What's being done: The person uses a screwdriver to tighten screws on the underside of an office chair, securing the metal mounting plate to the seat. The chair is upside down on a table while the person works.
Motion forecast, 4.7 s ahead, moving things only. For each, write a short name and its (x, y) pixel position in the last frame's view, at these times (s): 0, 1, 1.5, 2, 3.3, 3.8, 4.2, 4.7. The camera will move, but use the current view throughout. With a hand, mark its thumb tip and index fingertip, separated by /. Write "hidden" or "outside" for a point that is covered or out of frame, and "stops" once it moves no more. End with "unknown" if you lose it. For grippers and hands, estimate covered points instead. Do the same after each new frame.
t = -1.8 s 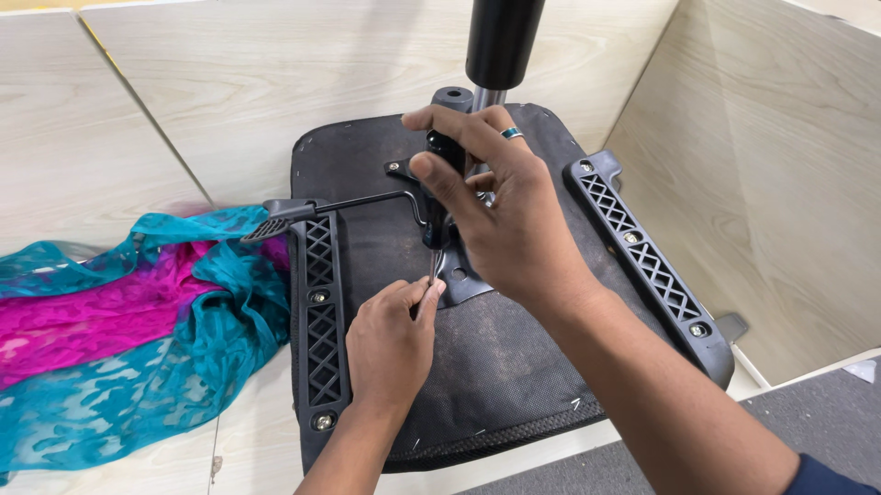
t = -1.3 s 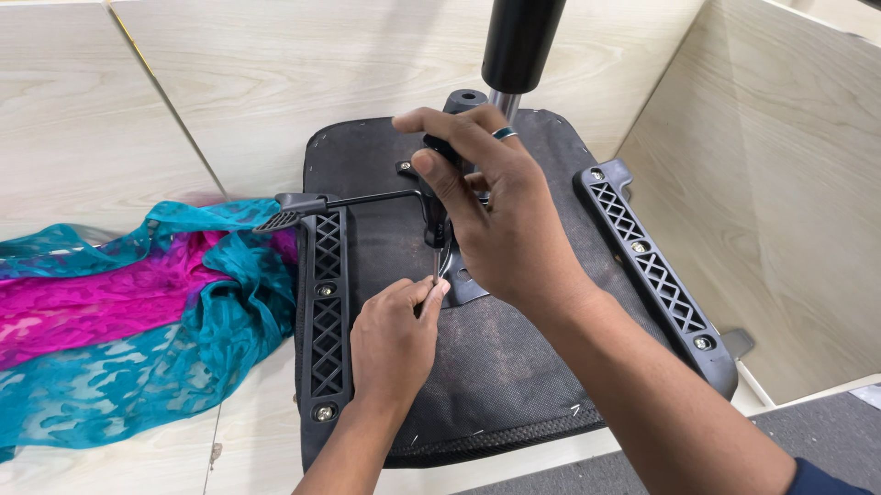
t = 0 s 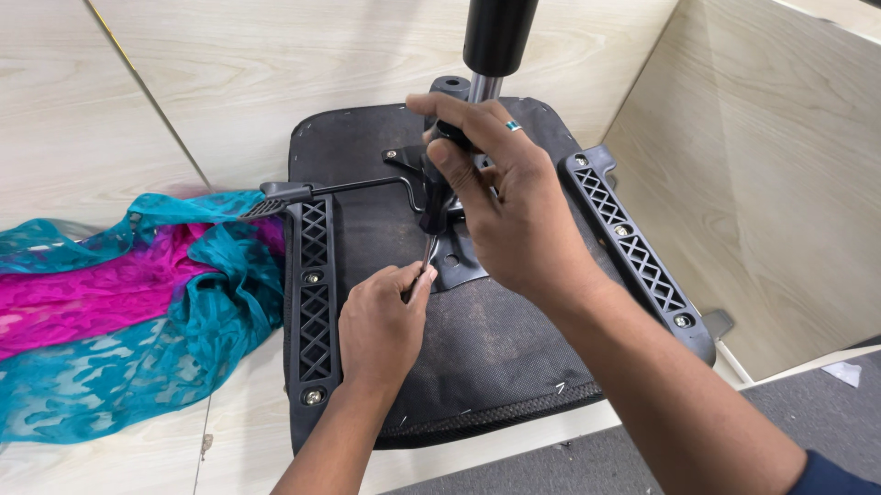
right hand: (426, 153)/(409, 105) (417, 147)/(410, 118) (431, 149)/(427, 110) (453, 141)/(444, 102) (428, 133)/(481, 168) (437, 137)/(466, 149) (420, 113)/(448, 126) (424, 114)/(452, 123)

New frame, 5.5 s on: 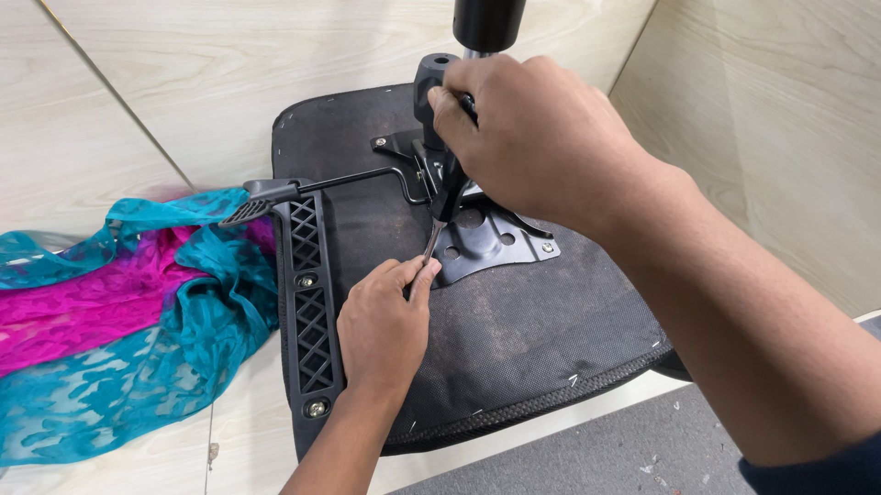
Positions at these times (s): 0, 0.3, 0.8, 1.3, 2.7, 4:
black-handled screwdriver: (449, 197) (441, 189) (435, 195) (447, 192) (430, 197) (443, 203)
right hand: (429, 94)/(451, 105) (406, 98)/(459, 118) (404, 102)/(457, 139) (418, 91)/(445, 100) (393, 113)/(418, 118) (410, 127)/(442, 127)

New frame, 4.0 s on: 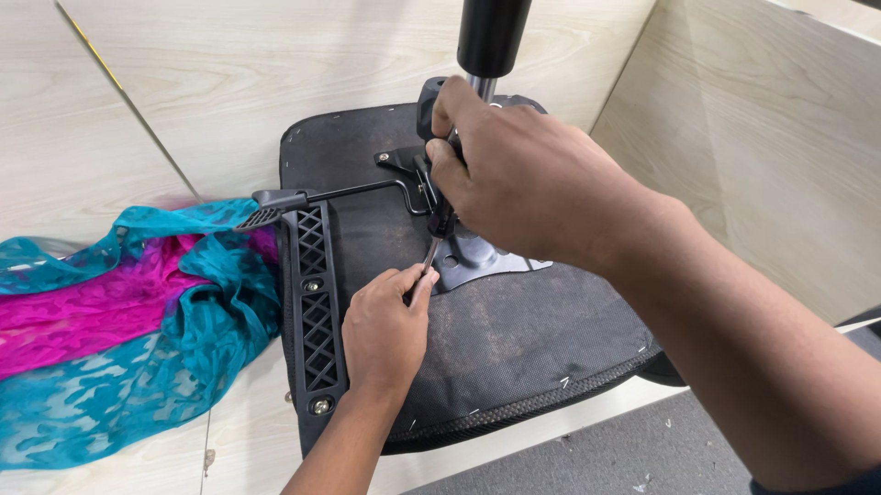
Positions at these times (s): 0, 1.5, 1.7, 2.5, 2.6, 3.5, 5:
right hand: (420, 142)/(447, 143) (409, 125)/(445, 150) (417, 127)/(447, 151) (415, 141)/(437, 145) (415, 143)/(449, 148) (434, 132)/(467, 156) (423, 120)/(466, 147)

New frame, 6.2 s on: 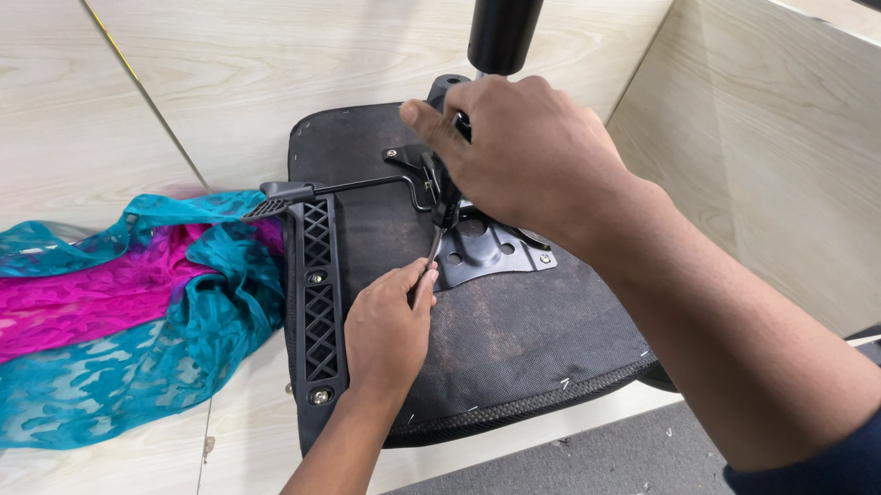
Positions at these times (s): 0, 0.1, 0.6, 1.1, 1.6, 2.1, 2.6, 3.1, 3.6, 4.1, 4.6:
right hand: (432, 124)/(473, 158) (429, 114)/(448, 127) (439, 126)/(459, 139) (441, 129)/(460, 133) (426, 123)/(461, 144) (444, 120)/(469, 132) (438, 122)/(454, 123) (431, 126)/(448, 120) (440, 130)/(458, 128) (431, 121)/(461, 127) (446, 132)/(482, 154)

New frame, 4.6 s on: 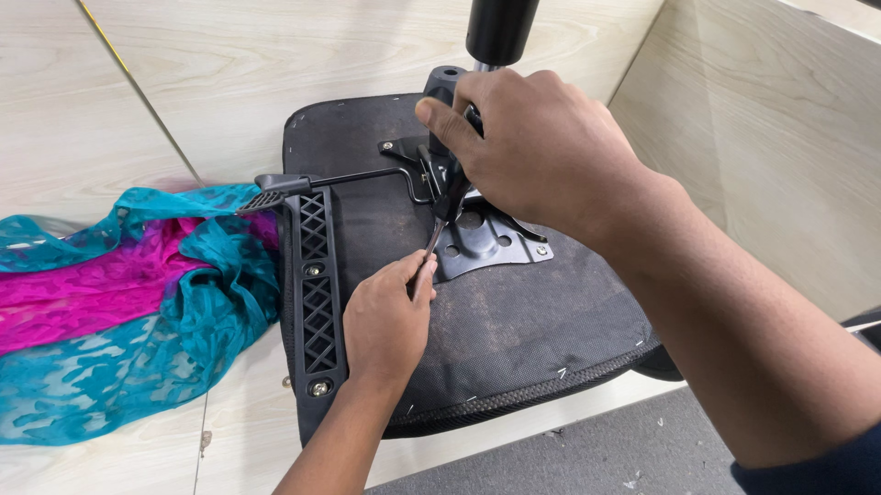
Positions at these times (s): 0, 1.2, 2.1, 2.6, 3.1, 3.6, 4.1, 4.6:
right hand: (447, 122)/(483, 144) (446, 117)/(478, 135) (446, 127)/(477, 148) (425, 103)/(451, 69) (429, 104)/(446, 98) (433, 113)/(450, 117) (446, 113)/(481, 139) (436, 99)/(449, 103)

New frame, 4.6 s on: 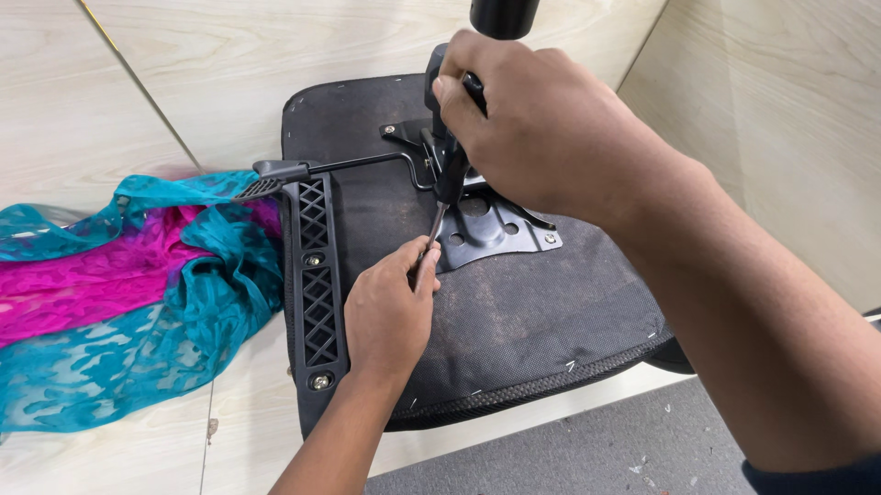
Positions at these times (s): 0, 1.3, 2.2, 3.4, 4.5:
right hand: (433, 75)/(449, 80) (436, 95)/(442, 88) (448, 86)/(462, 88) (440, 87)/(454, 93) (445, 84)/(466, 94)

